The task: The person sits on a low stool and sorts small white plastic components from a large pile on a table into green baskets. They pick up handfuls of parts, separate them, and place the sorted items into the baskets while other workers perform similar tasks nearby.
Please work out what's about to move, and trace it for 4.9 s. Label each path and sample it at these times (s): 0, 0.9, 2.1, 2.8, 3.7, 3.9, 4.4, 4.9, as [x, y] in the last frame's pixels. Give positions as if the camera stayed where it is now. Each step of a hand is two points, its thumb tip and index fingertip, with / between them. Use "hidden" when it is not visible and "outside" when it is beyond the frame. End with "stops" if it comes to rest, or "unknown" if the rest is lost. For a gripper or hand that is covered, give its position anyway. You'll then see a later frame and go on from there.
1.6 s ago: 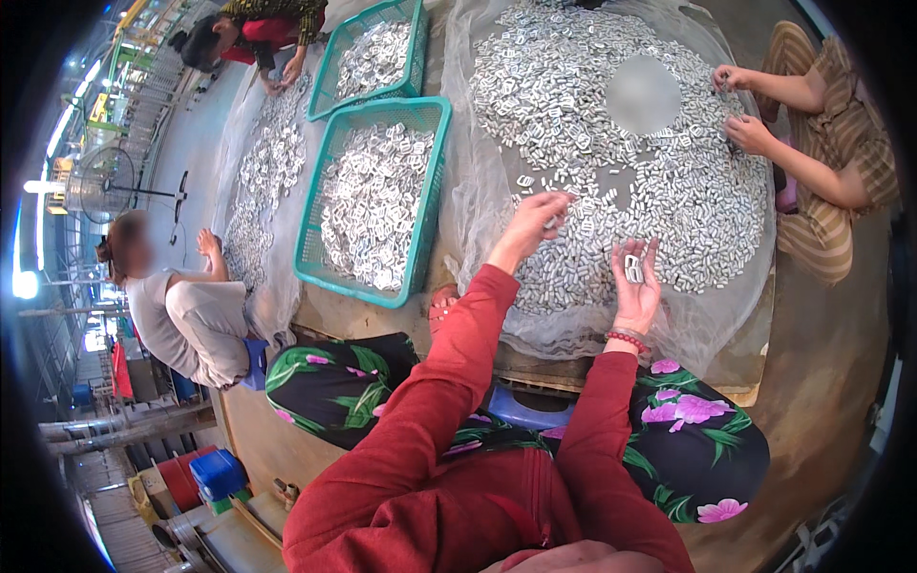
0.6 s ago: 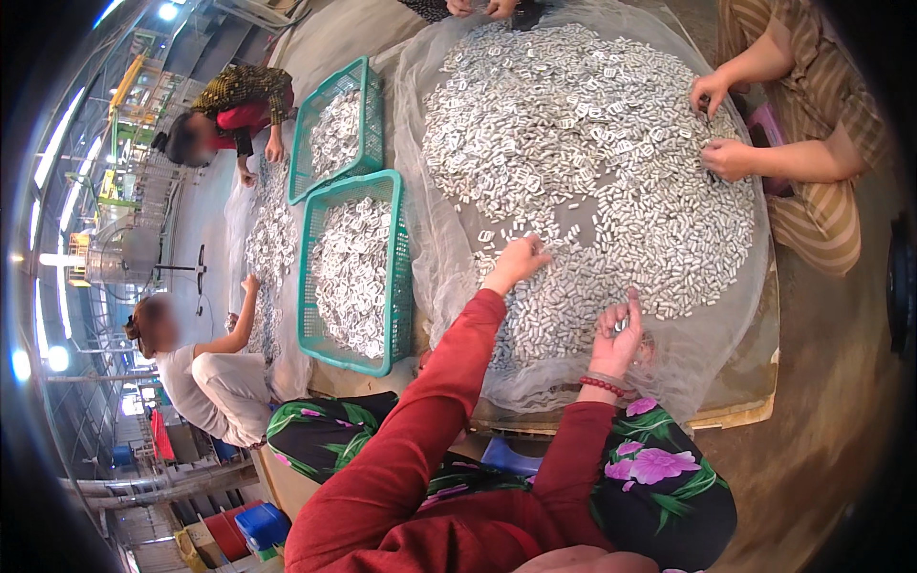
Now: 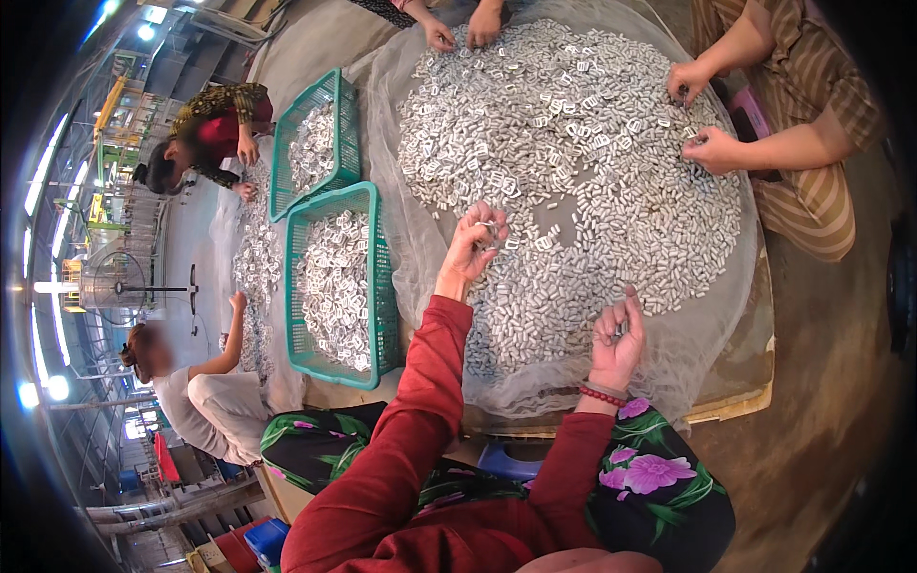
handful of white plastic buckles: [618, 328] hidden [588, 313] [521, 307] hidden hidden hidden hidden
left hand: [492, 235]/[492, 221] [590, 313]/[585, 293] [525, 249]/[522, 250] [497, 284]/[524, 282] [440, 265]/[456, 253] [476, 238]/[472, 222] [493, 235]/[479, 220] [533, 253]/[531, 238]
right hand: [634, 301]/[629, 286] [616, 299]/[591, 284] [594, 290]/[591, 273] [517, 290]/[516, 268] [566, 291]/[581, 254] [569, 289]/[587, 261] [592, 289]/[593, 271] [595, 289]/[596, 273]

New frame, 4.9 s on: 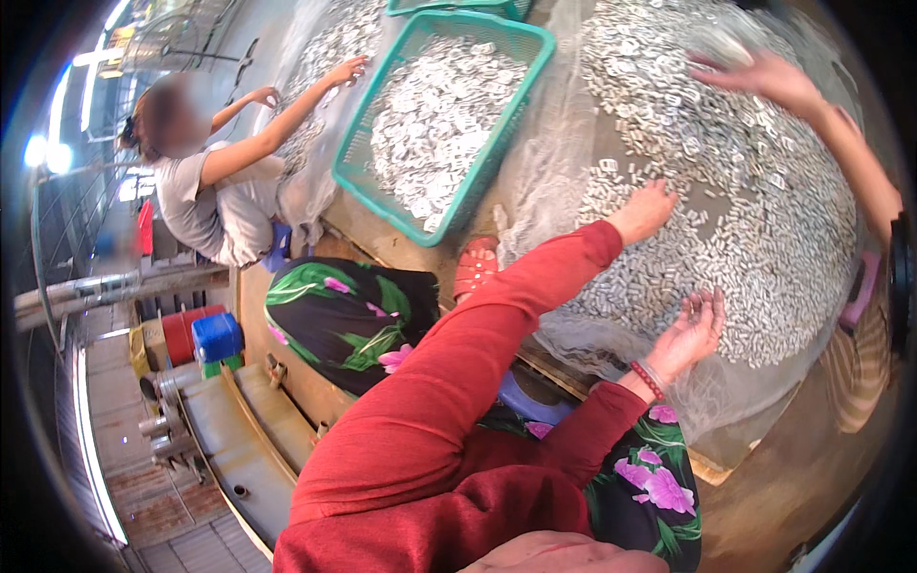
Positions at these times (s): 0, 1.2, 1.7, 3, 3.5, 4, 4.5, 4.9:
left hand: [660, 216]/[668, 202] [632, 134]/[624, 136] [623, 151]/[631, 161] [660, 129]/[642, 96] [654, 207]/[656, 194] [655, 227]/[655, 213] [654, 237]/[653, 239] [612, 196]/[633, 210]
right hand: [709, 304]/[717, 291] [711, 304]/[721, 292] [711, 288]/[721, 270] [673, 138]/[712, 133] [661, 206]/[676, 204] [693, 238]/[695, 225] [693, 250]/[697, 236] [690, 255]/[678, 241]

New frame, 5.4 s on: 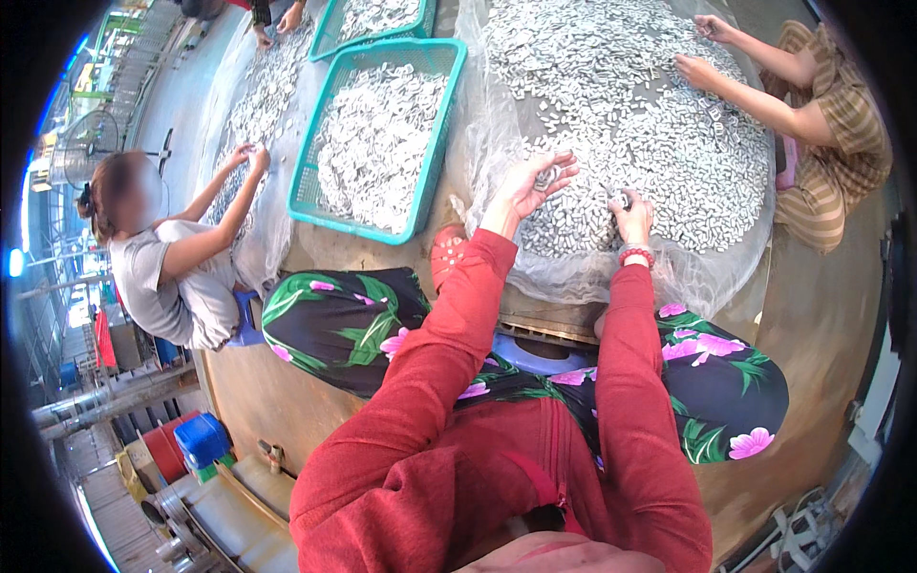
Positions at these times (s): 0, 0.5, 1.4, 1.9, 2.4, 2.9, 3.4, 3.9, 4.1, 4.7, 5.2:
handful of white plastic buckles: [546, 178] [545, 171] [544, 159] [542, 161] [540, 164] [538, 166] [537, 152] [536, 136] [535, 130] hidden hidden
handful of white plastic buckles: [622, 201] [623, 201] [626, 202] [646, 209] [667, 216] [629, 206] [626, 165] [636, 198] [663, 170] hidden hidden
left hand: [552, 154]/[566, 155] [581, 151]/[580, 156] [542, 145]/[549, 140] [585, 176]/[575, 169] [616, 177]/[608, 167] [537, 143]/[548, 147] [585, 159]/[569, 147] [555, 138]/[564, 138] [537, 102]/[543, 118] [575, 152]/[576, 145] [577, 167]/[572, 158]
right hand: [619, 201]/[628, 190] [640, 194]/[644, 179] [630, 187]/[626, 181] [617, 195]/[622, 191] [680, 211]/[678, 196] [642, 191]/[635, 180] [614, 163]/[623, 162] [651, 185]/[644, 180] [674, 167]/[666, 166] [603, 149]/[603, 147] [606, 186]/[608, 182]

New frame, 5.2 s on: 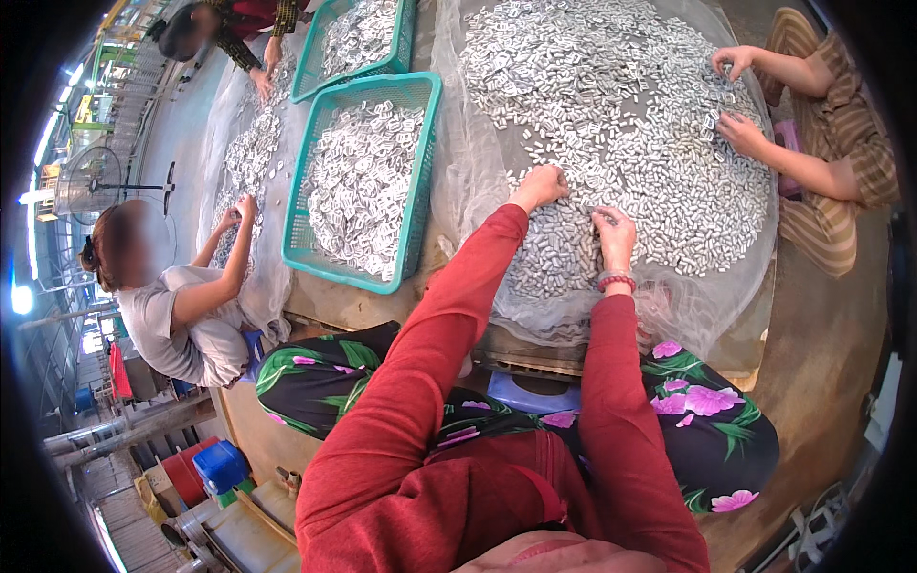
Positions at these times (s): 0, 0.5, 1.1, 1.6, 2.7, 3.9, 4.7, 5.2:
handful of white plastic buckles: hidden [640, 217] [619, 202] [604, 192] [633, 204] hidden hidden hidden
left hand: [565, 194]/[560, 185] [521, 159]/[528, 155] [568, 176]/[565, 176] [528, 174]/[525, 171] [542, 166]/[538, 165] [451, 167]/[467, 157] [559, 183]/[552, 177] [554, 209]/[563, 215]
right hand: [596, 214]/[598, 209] [651, 208]/[645, 195] [594, 199]/[598, 198] [601, 170]/[598, 164] [642, 206]/[643, 170] [602, 198]/[609, 175] [595, 185]/[602, 168] [602, 196]/[607, 190]

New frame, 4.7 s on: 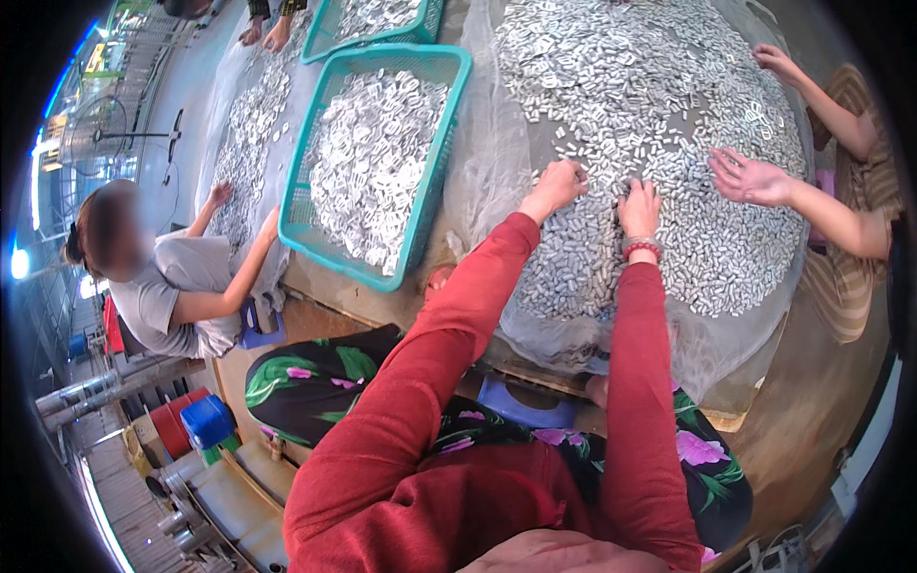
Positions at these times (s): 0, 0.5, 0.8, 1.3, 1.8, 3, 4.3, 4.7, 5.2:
left hand: [588, 191]/[581, 182] [581, 228]/[589, 235] [544, 247]/[556, 261] [461, 226]/[453, 205] [227, 420]/[174, 421] [491, 340]/[490, 330] [313, 198]/[263, 174] [539, 71]/[560, 35] [579, 196]/[581, 187]
right hand: [624, 198]/[635, 182] [630, 212]/[636, 205] [665, 189]/[671, 182] [560, 177]/[541, 165] [568, 183]/[549, 176] [382, 148]/[404, 146] [496, 105]/[473, 34] [756, 94]/[743, 46] [629, 228]/[621, 212]

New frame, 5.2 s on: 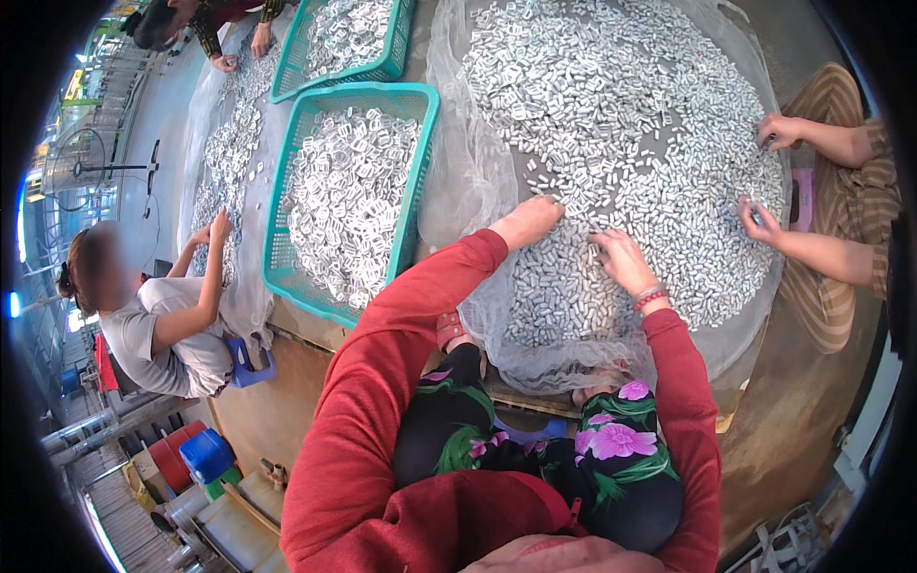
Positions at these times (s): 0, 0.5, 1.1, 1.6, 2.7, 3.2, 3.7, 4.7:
handful of white plastic buckles: hidden hidden [557, 187] hidden hidden [576, 177] [591, 189] hidden
handful of white plastic buckles: hidden hidden [608, 251] [646, 260] [647, 275] [648, 281] [664, 276] hidden
left hand: [553, 225]/[554, 216] [576, 210]/[572, 204] [577, 178]/[578, 189] [582, 212]/[588, 204] [589, 246]/[581, 233] [595, 160]/[606, 175] [596, 202]/[591, 198] [334, 155]/[326, 146]
right hand: [605, 255]/[596, 240] [597, 176]/[598, 151] [607, 265]/[600, 236] [640, 256]/[638, 245] [637, 244]/[643, 227] [650, 260]/[642, 259] [673, 275]/[670, 243] [667, 241]/[659, 222]

